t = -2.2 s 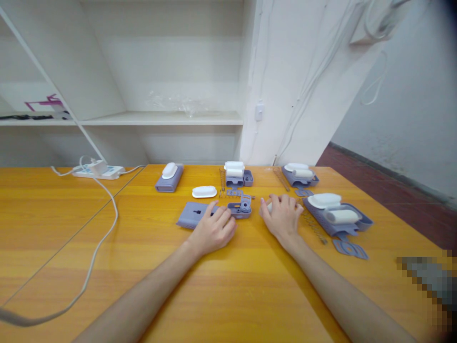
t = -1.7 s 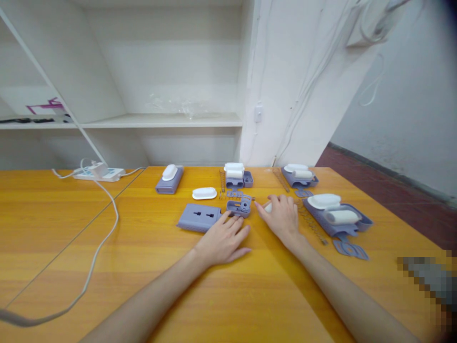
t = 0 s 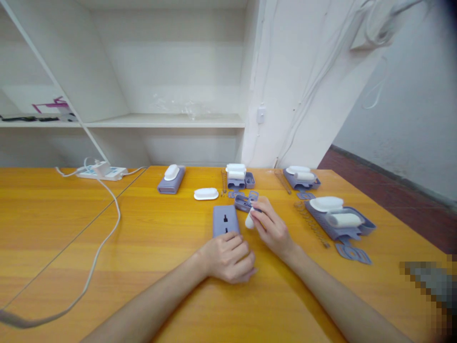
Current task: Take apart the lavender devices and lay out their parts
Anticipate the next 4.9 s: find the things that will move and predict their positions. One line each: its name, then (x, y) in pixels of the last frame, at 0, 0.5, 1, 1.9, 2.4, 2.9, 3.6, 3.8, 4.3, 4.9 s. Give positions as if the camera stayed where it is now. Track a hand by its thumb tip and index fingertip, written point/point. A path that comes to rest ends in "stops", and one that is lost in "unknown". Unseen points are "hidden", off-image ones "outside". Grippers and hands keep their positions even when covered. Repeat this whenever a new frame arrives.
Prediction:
lavender case with two keyhole slots: (226, 224) (220, 215) (221, 216) (221, 216) (222, 215) (224, 215) (223, 213) (224, 215) (228, 220) (228, 221)
left hand: (252, 268)/(250, 256) (238, 228)/(234, 218) (232, 228)/(231, 226) (230, 227)/(231, 226) (230, 229)/(233, 224) (227, 230)/(234, 225) (226, 226)/(231, 217) (225, 230)/(232, 220) (226, 229)/(232, 225) (240, 238)/(231, 211)
right hand: (256, 220)/(249, 214) (245, 225)/(243, 224) (246, 228)/(246, 222) (246, 227)/(242, 208) (246, 228)/(242, 215) (246, 226)/(248, 218) (254, 211)/(252, 211) (254, 210)/(252, 210) (256, 208)/(254, 207) (253, 211)/(251, 205)

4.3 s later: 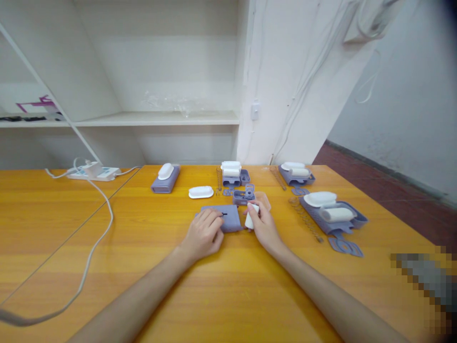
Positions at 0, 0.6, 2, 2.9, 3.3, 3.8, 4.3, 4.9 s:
white lint roller: (251, 216) (248, 214) (246, 219) (246, 220) (244, 216) stops
left hand: (220, 227)/(226, 223) (233, 236)/(225, 209) (234, 236)/(226, 209) (233, 237)/(226, 210) (232, 232)/(224, 208) stops
right hand: (250, 206)/(248, 204) (247, 208)/(245, 202) (246, 209)/(247, 210) (245, 209)/(245, 211) (242, 213)/(243, 207) (232, 231)/(241, 205) (234, 231)/(240, 204) (233, 231)/(237, 203)

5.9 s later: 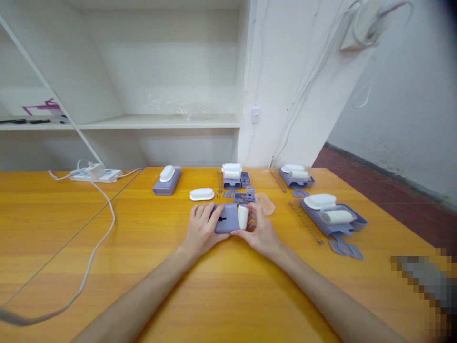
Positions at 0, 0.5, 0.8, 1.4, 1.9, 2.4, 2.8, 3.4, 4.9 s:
white lint roller: (243, 217) (241, 219) (242, 218) (242, 220) (242, 219) (242, 219) (241, 217) (240, 214) (234, 204)
clear plastic cap: (266, 203) (266, 203) (266, 203) (266, 203) (266, 203) (266, 203) (266, 203) (266, 203) (246, 227)
left hand: (230, 231)/(223, 207) (231, 230)/(224, 208) (231, 231)/(224, 209) (231, 232)/(224, 210) (230, 232)/(224, 210) (230, 232)/(225, 210) (230, 230)/(223, 208) (231, 227)/(221, 206) (229, 223)/(215, 200)
right hand: (234, 232)/(245, 209) (233, 235)/(242, 209) (234, 234)/(242, 208) (235, 235)/(242, 210) (235, 236)/(242, 209) (234, 235)/(240, 208) (234, 231)/(240, 206) (236, 228)/(236, 206) (245, 228)/(245, 210)

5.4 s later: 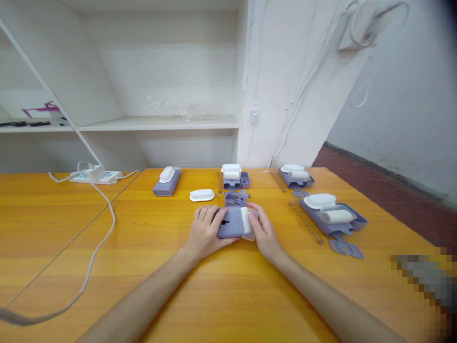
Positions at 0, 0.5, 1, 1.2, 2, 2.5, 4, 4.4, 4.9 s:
lavender case with two keyhole slots: (224, 224) (226, 225) (229, 228) (228, 228) (228, 228) (235, 220) (233, 225) stops
white lint roller: (246, 221) (247, 224) (249, 227) (249, 225) (249, 223) (259, 216) (256, 221) stops
clear plastic cap: (250, 226) (251, 225) (252, 227) (251, 225) (250, 224) (260, 217) (257, 222) stops
right hand: (251, 214)/(247, 207) (250, 214)/(247, 206) (250, 216)/(245, 208) (241, 221)/(244, 211) (235, 224)/(243, 211) (248, 212)/(251, 207) (250, 213)/(250, 210) (254, 217)/(250, 218) (251, 218)/(252, 220)

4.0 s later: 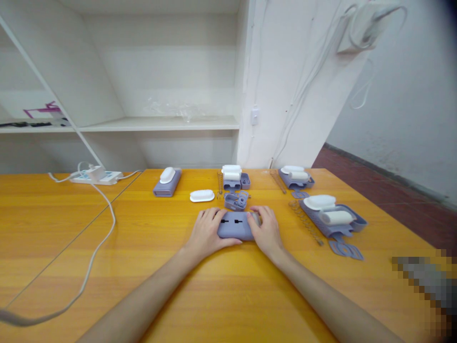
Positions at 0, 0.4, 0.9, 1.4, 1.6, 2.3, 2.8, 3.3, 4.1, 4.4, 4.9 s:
white oval brush: (202, 195) (202, 195) (202, 195) (202, 195) (202, 195) (203, 195) (201, 199) (201, 200) (207, 198) (224, 211) (231, 219)
left hand: (239, 244)/(229, 213) (239, 243)/(229, 214) (239, 243)/(229, 214) (239, 243)/(229, 214) (239, 243)/(229, 214) (206, 201)/(203, 191) (204, 204)/(199, 196) (201, 202)/(198, 197) (207, 203)/(203, 195) (220, 216)/(220, 206) (227, 222)/(231, 212)
right hand: (250, 214)/(250, 211) (254, 218)/(250, 219) (251, 219)/(252, 221) (250, 220)/(250, 222) (250, 220)/(250, 221) (253, 216)/(253, 220) (255, 207)/(255, 209) (255, 207)/(253, 206) stops

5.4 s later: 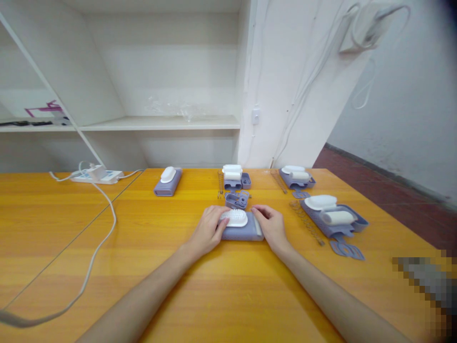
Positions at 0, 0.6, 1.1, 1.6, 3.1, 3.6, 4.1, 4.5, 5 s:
left hand: (228, 220)/(231, 212) (230, 224)/(235, 214) (227, 223)/(232, 215) (230, 226)/(231, 214) (237, 232)/(226, 207) (238, 233)/(221, 208) (238, 237)/(222, 210) (233, 234)/(226, 209) (232, 237)/(226, 208)
right hand: (253, 209)/(251, 208) (252, 209)/(251, 208) (253, 209)/(251, 208) (253, 209)/(251, 209) (238, 225)/(240, 209) (239, 223)/(240, 207) (240, 221)/(242, 206) (238, 225)/(243, 203) (238, 230)/(243, 203)

